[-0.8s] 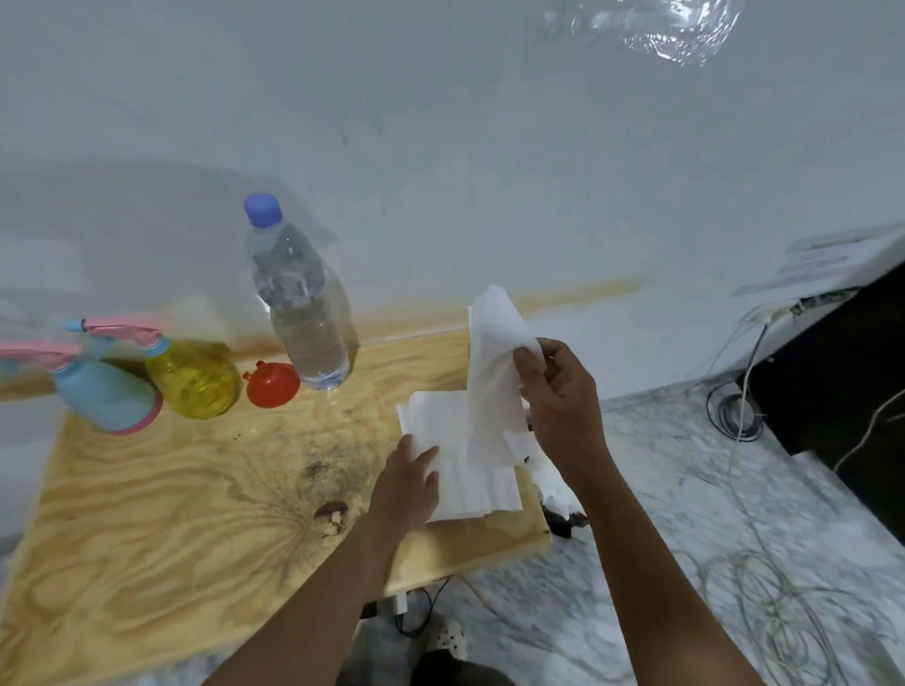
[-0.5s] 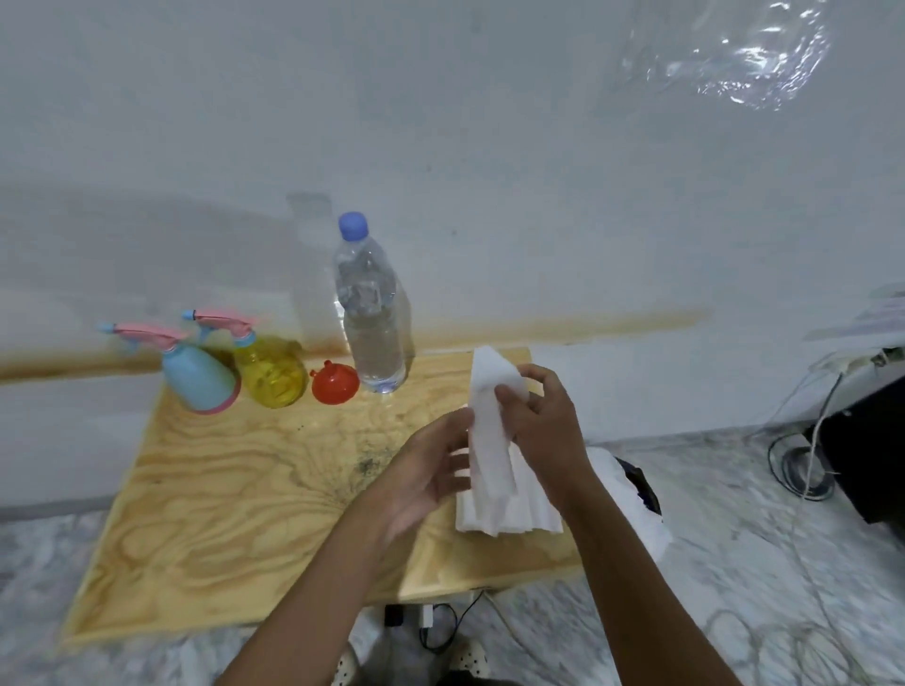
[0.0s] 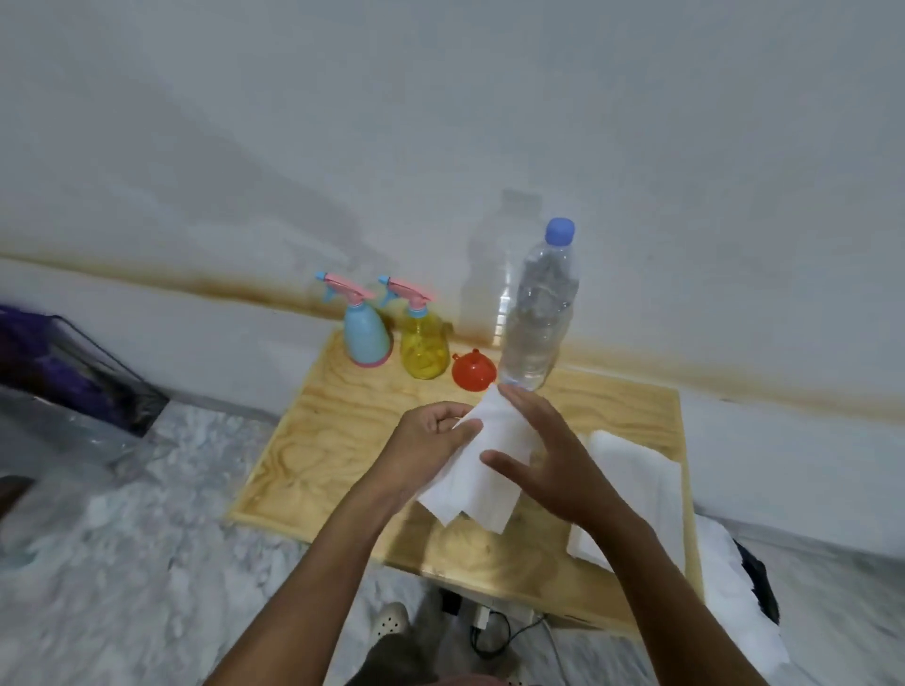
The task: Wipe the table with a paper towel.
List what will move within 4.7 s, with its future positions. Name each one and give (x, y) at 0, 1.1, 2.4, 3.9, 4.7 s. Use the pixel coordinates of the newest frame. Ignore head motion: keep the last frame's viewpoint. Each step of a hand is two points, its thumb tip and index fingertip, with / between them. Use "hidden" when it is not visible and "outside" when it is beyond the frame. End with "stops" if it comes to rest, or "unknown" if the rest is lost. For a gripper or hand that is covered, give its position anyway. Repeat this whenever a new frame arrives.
white paper towel sheet: (478, 464) (351, 431) (331, 422) (483, 449) (755, 572)
left hand: (478, 424)/(482, 421) (320, 449)/(293, 409) (321, 450)/(298, 410) (417, 431)/(417, 409) (670, 522)/(650, 476)
right hand: (482, 452)/(495, 390) (362, 432)/(379, 424) (330, 437)/(329, 418) (499, 448)/(492, 430) (763, 574)/(760, 554)

